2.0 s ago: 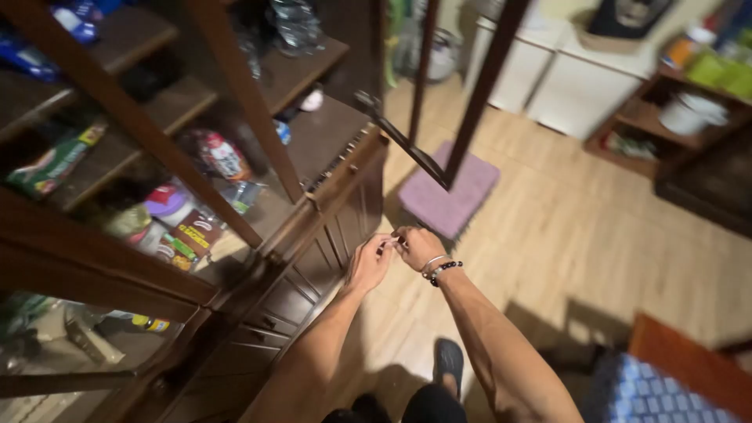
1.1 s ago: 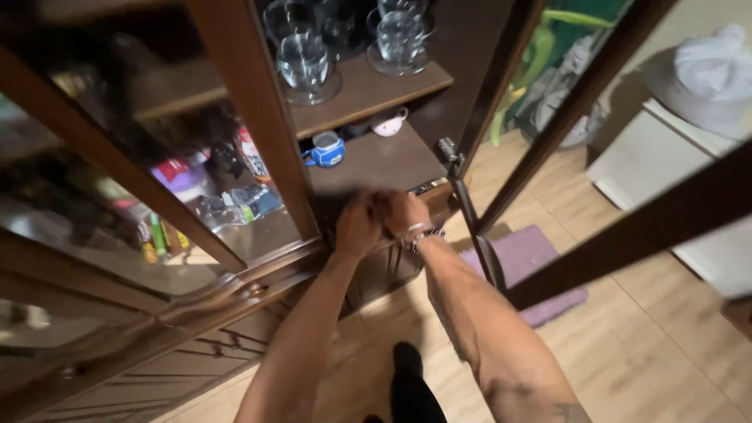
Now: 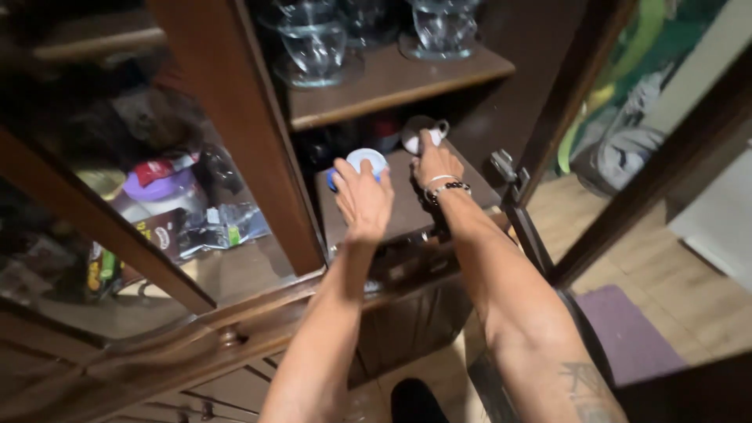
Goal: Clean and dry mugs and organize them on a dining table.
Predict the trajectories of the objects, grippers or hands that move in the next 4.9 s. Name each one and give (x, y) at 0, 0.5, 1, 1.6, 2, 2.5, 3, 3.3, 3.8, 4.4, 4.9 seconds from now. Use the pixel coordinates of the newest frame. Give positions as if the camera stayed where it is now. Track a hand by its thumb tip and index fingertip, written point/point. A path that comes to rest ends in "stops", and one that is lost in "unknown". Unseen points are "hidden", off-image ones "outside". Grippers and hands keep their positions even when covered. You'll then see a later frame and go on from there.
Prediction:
blue patterned mug: (364, 168) (376, 171) (377, 172) (389, 187) (390, 203) (393, 230) (415, 303) (392, 416) outside hidden hidden
pale pink mug: (419, 135) (429, 141) (420, 162) (437, 182) (438, 197) (447, 216) (482, 316) outside outside hidden hidden
left hand: (387, 172)/(369, 165) (399, 186)/(366, 159) (402, 189)/(372, 165) (407, 203)/(356, 166) (415, 232)/(367, 189) (427, 247)/(366, 225) (439, 343)/(390, 279) outside/(380, 373) outside unknown
right hand: (414, 159)/(422, 138) (430, 156)/(434, 140) (411, 177)/(429, 156) (426, 207)/(470, 165) (424, 224)/(450, 202) (435, 241)/(451, 237) (464, 339)/(486, 336) outside outside unknown

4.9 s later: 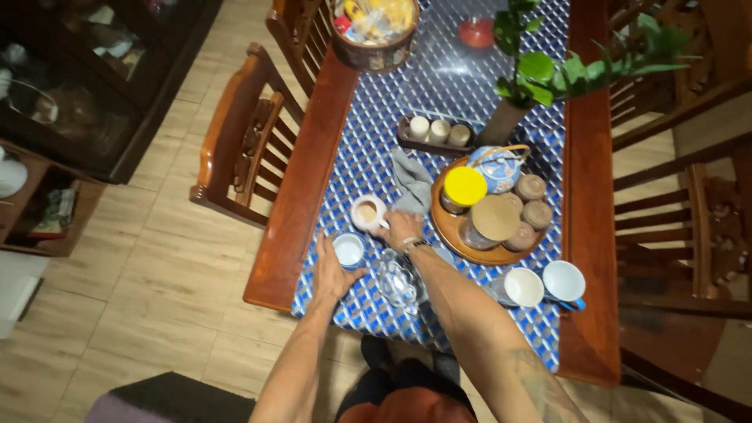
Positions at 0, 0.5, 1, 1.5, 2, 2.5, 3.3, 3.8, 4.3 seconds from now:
pale pink mug: (369, 214) (382, 222) stops
clear scalloped glass dish: (398, 280) (398, 280) (398, 280) (398, 280) (398, 280) (398, 280) (407, 281) (406, 287) (392, 329)
gray cloth: (410, 183) (410, 183) (410, 183) (410, 183) (410, 183) (410, 183) (415, 177) (426, 176) (395, 281)
small clear glass: (485, 311) (485, 311) (485, 311) (485, 311) (478, 304) (474, 295) (486, 288) stops
left hand: (367, 273)/(332, 233) (373, 275)/(327, 240) (452, 307)/(436, 282) (422, 311)/(418, 302) (414, 349)/(411, 342) (413, 330)/(408, 315) (406, 300)/(377, 295) (392, 298)/(376, 294) (383, 321)/(367, 305)
right hand: (372, 232)/(385, 223) (400, 233)/(407, 225) (462, 279)/(462, 262) (491, 292)/(490, 280) (477, 309)/(483, 278) (469, 305)/(471, 266) (423, 213)/(410, 185) (428, 189)/(428, 189) (390, 320)/(374, 298)

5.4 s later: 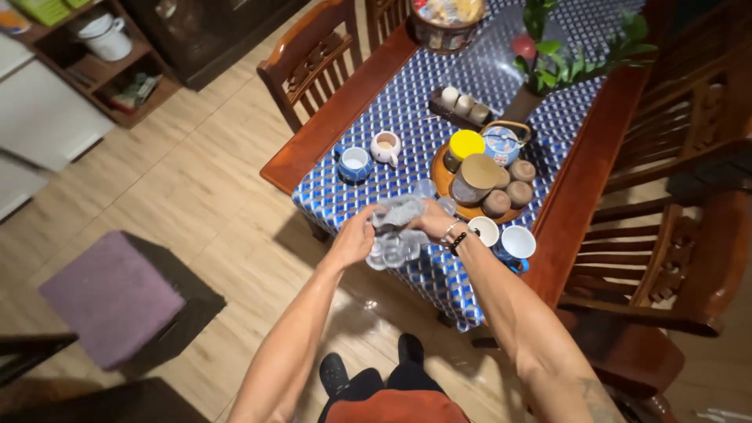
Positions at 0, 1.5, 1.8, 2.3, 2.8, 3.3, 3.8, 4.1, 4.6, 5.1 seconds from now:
clear scalloped glass dish: (392, 243) (383, 208) (379, 209) (370, 201) (402, 181) (414, 214) (381, 203) (406, 226) (404, 255) (361, 183)
gray cloth: (399, 216) (398, 201) (389, 204) (417, 181) (408, 187) (413, 182) (399, 202) (411, 206) (403, 229) (384, 195)
left hand: (369, 226)/(382, 208) (374, 207)/(367, 209) (365, 208)/(359, 207) (348, 205)/(345, 207) (372, 188)/(363, 191) (391, 217)/(374, 208) (363, 204)/(367, 206) (387, 211)/(385, 210) (389, 239)/(393, 241) (358, 193)/(353, 192)
right hand: (402, 229)/(392, 211) (385, 227)/(382, 198) (392, 226)/(387, 196) (425, 191)/(418, 194) (414, 175)/(387, 169) (409, 197)/(408, 189) (386, 217)/(387, 207) (404, 209)/(405, 200) (407, 237)/(402, 227) (375, 198)/(374, 191)

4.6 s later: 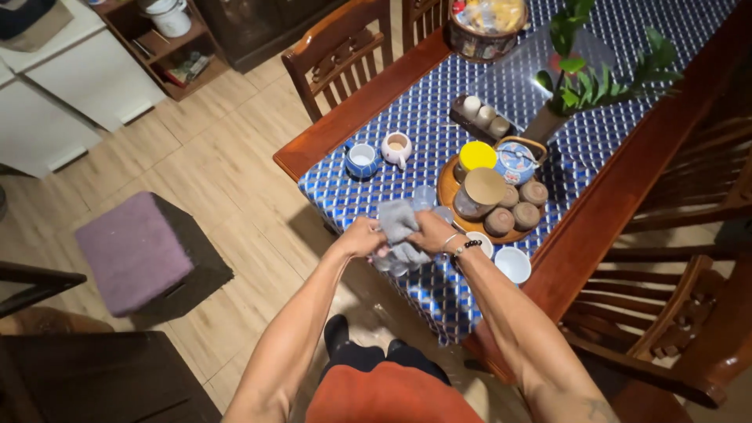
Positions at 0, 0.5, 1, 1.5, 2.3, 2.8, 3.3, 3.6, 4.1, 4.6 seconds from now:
clear scalloped glass dish: (391, 254) (368, 184) (370, 202) (369, 192) (371, 190) (378, 167) (379, 163) (380, 178) (377, 175) (367, 200)
gray cloth: (399, 228) (390, 193) (394, 178) (386, 183) (396, 192) (396, 170) (402, 157) (394, 179) (403, 170) (384, 189)
left hand: (387, 236)/(391, 239) (362, 185)/(359, 183) (377, 178)/(380, 181) (365, 169)/(364, 168) (366, 180)/(358, 163) (367, 167)/(365, 168) (361, 149)/(365, 152) (365, 162)/(367, 162) (369, 172)/(372, 173) (364, 184)/(369, 184)
right hand: (404, 237)/(402, 226) (380, 193)/(381, 186) (387, 169)/(399, 162) (388, 169)/(386, 179) (390, 190)/(390, 189) (392, 175)/(394, 172) (396, 158)/(398, 150) (389, 182)/(388, 175) (397, 168)/(399, 164) (378, 186)/(384, 186)

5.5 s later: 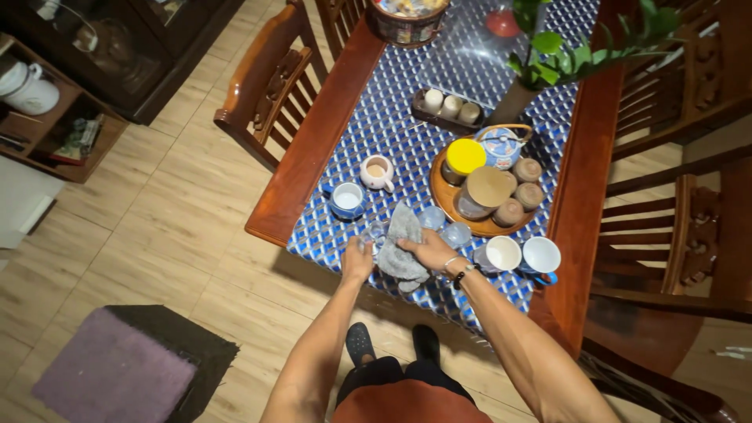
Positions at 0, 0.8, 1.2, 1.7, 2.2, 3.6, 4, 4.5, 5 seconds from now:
blue patterned mug: (347, 201) (341, 200) (354, 206) (360, 219) (371, 224) (364, 231) (375, 247) (352, 222) (358, 210)
gray cloth: (402, 247) (392, 229) (329, 211) (393, 190) (387, 209) (374, 194) (405, 214) (372, 181) (397, 207)
left hand: (370, 241)/(358, 236) (359, 213)/(327, 181) (356, 222)/(346, 194) (386, 238)/(355, 199) (397, 236)/(368, 201) (401, 237)/(339, 215) (398, 282)/(372, 218) (377, 252)/(343, 191) (386, 233)/(329, 187)
right hand: (399, 241)/(395, 240) (393, 226)/(392, 227) (325, 237)/(347, 226) (381, 183)/(375, 190) (389, 228)/(379, 214) (379, 174)/(373, 169) (383, 190)/(364, 184) (375, 186)/(341, 187) (389, 163)/(345, 177)

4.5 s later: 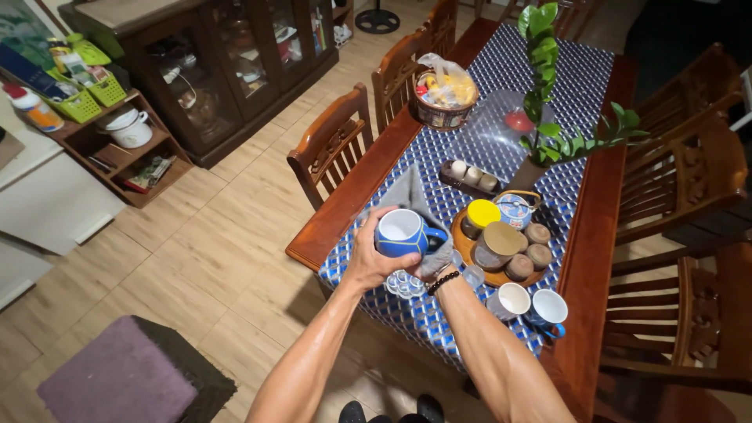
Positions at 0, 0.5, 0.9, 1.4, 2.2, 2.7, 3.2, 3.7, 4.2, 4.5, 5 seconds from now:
blue patterned mug: (402, 234) (405, 229) (411, 224) (423, 228) (417, 230) (416, 226) (409, 228) (407, 220) (416, 229) (425, 220) (431, 219)
gray cloth: (417, 211) (433, 240) (427, 233) (433, 228) (426, 223) (425, 223) (422, 242) (422, 218) (441, 239) (445, 230) (450, 230)
left hand: (419, 258)/(398, 210) (425, 251)/(385, 208) (434, 245)/(397, 193) (430, 245)/(414, 210) (438, 241)/(412, 211) (430, 246)/(412, 206) (398, 237)/(391, 208) (428, 237)/(389, 199) (428, 262)/(415, 197) (444, 240)/(400, 190) (447, 254)/(421, 192)
right hand: (419, 215)/(391, 213) (430, 202)/(393, 209) (431, 218)/(404, 216) (440, 210)/(426, 214) (424, 213)/(417, 207) (426, 210)/(416, 200) (422, 223)/(414, 219) (435, 205)/(416, 198) (439, 209)/(411, 206) (444, 206)/(417, 199) (455, 205)/(423, 198)

